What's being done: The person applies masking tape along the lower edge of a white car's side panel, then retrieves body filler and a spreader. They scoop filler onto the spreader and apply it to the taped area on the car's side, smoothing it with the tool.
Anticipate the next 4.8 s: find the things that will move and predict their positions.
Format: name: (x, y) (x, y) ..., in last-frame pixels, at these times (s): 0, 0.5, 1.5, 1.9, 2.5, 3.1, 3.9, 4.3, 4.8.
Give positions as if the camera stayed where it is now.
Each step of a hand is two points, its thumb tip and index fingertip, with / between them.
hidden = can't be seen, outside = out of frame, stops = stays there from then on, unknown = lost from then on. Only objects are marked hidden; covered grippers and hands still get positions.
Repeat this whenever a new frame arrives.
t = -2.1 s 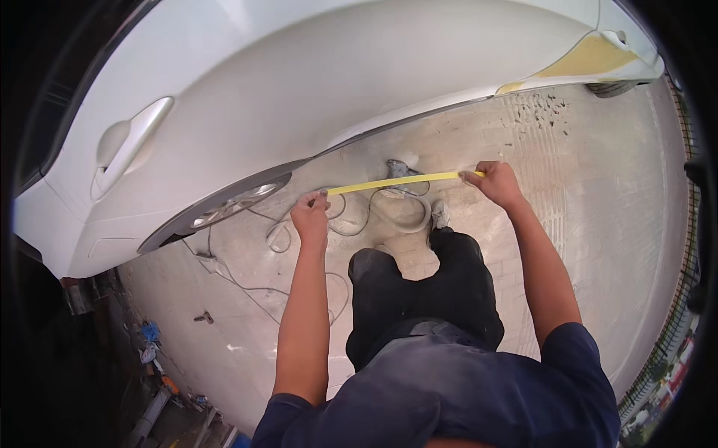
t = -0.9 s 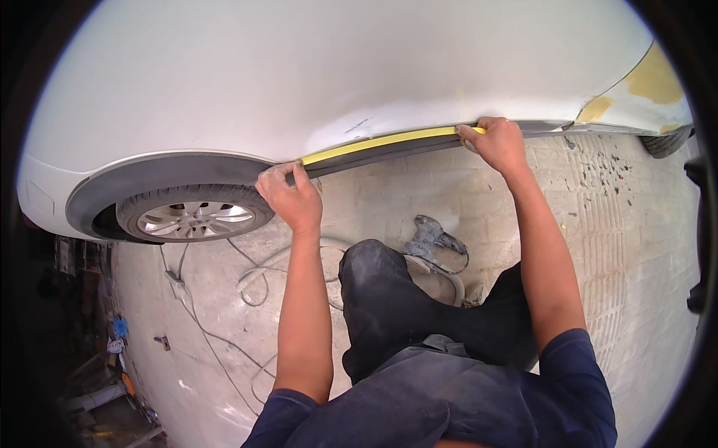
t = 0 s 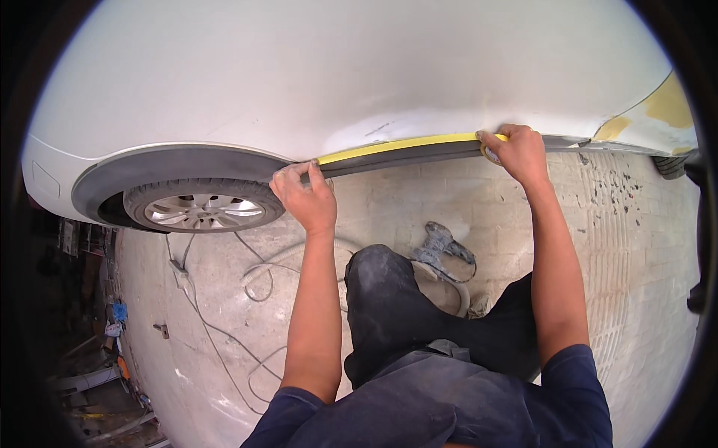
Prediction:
yellow masking tape roll: (495, 147) (493, 147) (488, 145) (487, 143) (498, 149) (502, 141) (527, 188) (512, 185) (422, 193)
left hand: (315, 164)/(308, 168) (361, 170)/(362, 151) (403, 174)/(400, 145) (433, 175)/(438, 144) (445, 179)/(456, 148) (458, 187)/(469, 148) (456, 172)/(475, 147) (329, 193)/(327, 162) (398, 204)/(393, 185)
right hand: (481, 133)/(499, 145) (479, 134)/(498, 147) (477, 139)/(493, 148) (475, 139)/(492, 148) (485, 147)/(506, 156) (493, 138)/(508, 145) (528, 164)/(535, 183) (508, 165)/(519, 181) (430, 210)/(427, 199)

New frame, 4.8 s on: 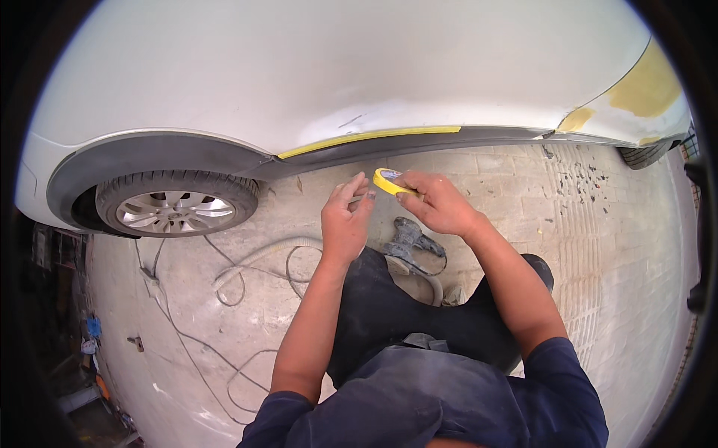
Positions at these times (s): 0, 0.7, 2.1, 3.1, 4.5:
yellow masking tape roll: (393, 183) (466, 150) (451, 136) (448, 134) (467, 163)
left hand: (370, 195)/(364, 177) (282, 162)/(282, 167) (328, 170)/(325, 147) (401, 169)/(397, 135) (444, 157)/(456, 133)
right hand: (401, 198)/(398, 189) (452, 144)/(473, 155) (440, 132)/(458, 136) (438, 131)/(455, 136) (465, 135)/(468, 151)

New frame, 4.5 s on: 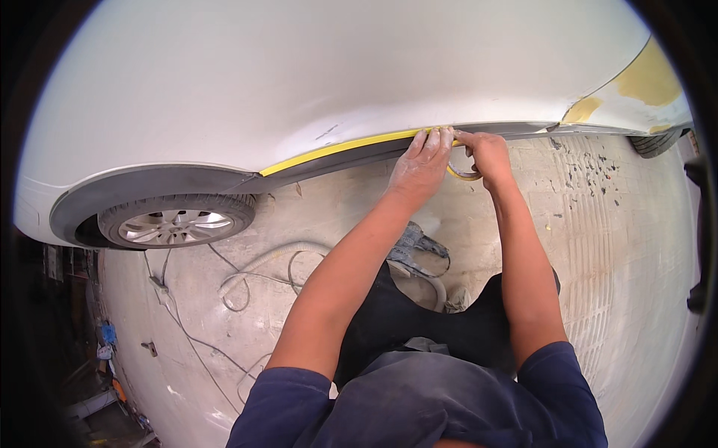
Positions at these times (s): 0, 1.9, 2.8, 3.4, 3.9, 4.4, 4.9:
yellow masking tape roll: (463, 164) (457, 150) (443, 141) (443, 141) (461, 144) (463, 145) (488, 174)
left hand: (438, 158)/(449, 131) (272, 175)/(269, 178) (336, 186)/(332, 158) (382, 176)/(393, 143) (390, 163)/(414, 138) (412, 160)/(440, 137) (377, 163)/(402, 140)
right hand: (460, 133)/(465, 150) (435, 152)/(464, 160) (428, 137)/(453, 145) (427, 139)/(451, 146) (450, 141)/(470, 151) (454, 137)/(467, 150) (478, 153)/(487, 171)

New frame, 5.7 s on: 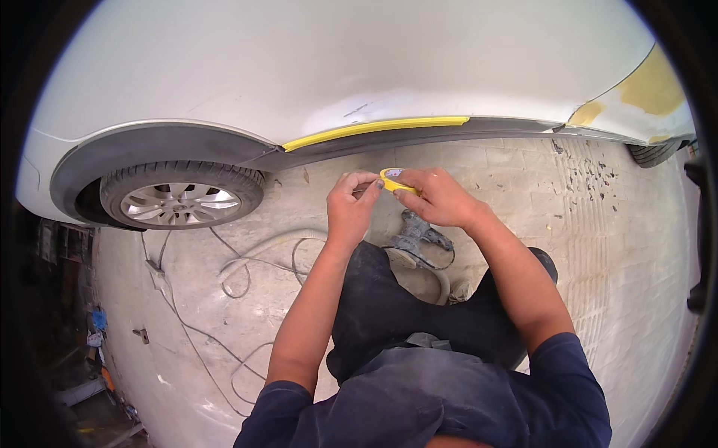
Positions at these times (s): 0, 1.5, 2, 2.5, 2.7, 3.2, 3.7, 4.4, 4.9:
yellow masking tape roll: (399, 181) (459, 132) (458, 130) (477, 134) (487, 131) (494, 177) (443, 180) outside (109, 339)
left hand: (379, 183)/(376, 176) (353, 172)/(350, 140) (383, 168)/(393, 135) (406, 153)/(426, 129) (409, 154)/(429, 130) (442, 150)/(464, 129) (288, 196)/(296, 165) outside/(196, 423) outside
right hand: (398, 194)/(397, 186) (445, 124)/(467, 134) (443, 125)/(465, 134) (467, 131)/(487, 142) (478, 126)/(495, 141) (481, 158)/(490, 171) (436, 177)/(456, 187) (204, 414)/(212, 447) (108, 349)/(116, 345)

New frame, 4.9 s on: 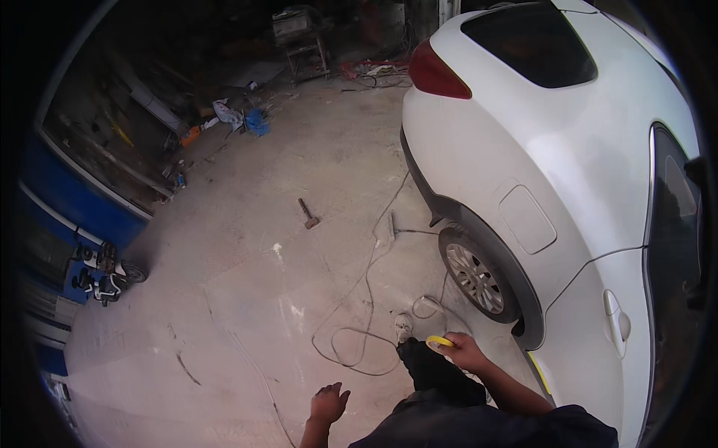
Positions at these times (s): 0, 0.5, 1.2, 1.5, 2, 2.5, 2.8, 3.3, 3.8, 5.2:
yellow masking tape roll: (441, 344) (436, 289) (383, 164) (367, 121) (342, 74) (330, 42) (317, 30) (286, 7) hidden (287, 8)
yellowish rectangular filler spreader: hidden hidden hidden hidden hidden (289, 14) (289, 14) (289, 14) (291, 13) outside
wide filler-stained scraper: hidden hidden hidden hidden hidden (287, 12) (287, 12) (287, 12) (291, 13) outside
left hand: (347, 393)/(339, 386) (309, 352)/(308, 355) (246, 215)/(248, 225) (244, 170)/(245, 182) (240, 134)/(240, 146) (223, 102)/(222, 104) (251, 63)/(252, 66) (267, 37)/(267, 39) (290, 12)/(290, 12) outside
right hand: (437, 348)/(439, 349) (437, 290)/(452, 298) (386, 173)/(392, 181) (366, 134)/(372, 140) (340, 88)/(344, 93) (334, 50)/(334, 53) (321, 37)/(323, 39) (291, 14)/(294, 11) (293, 21)/(300, 14) (324, 1)/(326, 1)

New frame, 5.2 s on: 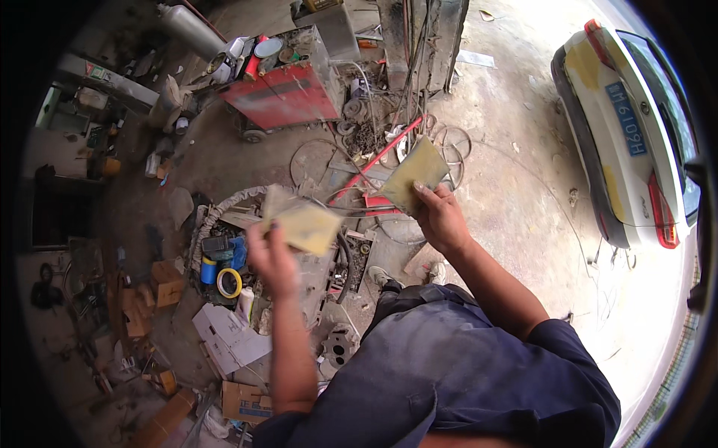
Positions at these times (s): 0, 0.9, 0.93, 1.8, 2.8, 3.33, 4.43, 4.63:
yellowish rectangular filler spreader: (414, 176) (499, 210) (500, 213) (512, 207) (459, 244) (435, 208) (364, 129) (401, 70)
wide filler-stained scraper: (303, 222) (430, 221) (432, 221) (434, 180) (445, 166) (404, 194) (319, 116) (324, 104)
left hand: (269, 225)/(273, 225) (423, 211)/(399, 204) (426, 211)/(402, 204) (434, 163)/(420, 153) (443, 149)/(437, 147) (401, 169)/(396, 163) (301, 107)/(302, 108) (312, 91)/(308, 95)
right hand: (419, 186)/(410, 179) (477, 222)/(464, 216) (479, 224)/(466, 216) (508, 210)/(502, 193) (459, 238)/(448, 216) (429, 207)/(414, 196) (366, 134)/(367, 134) (400, 80)/(394, 88)

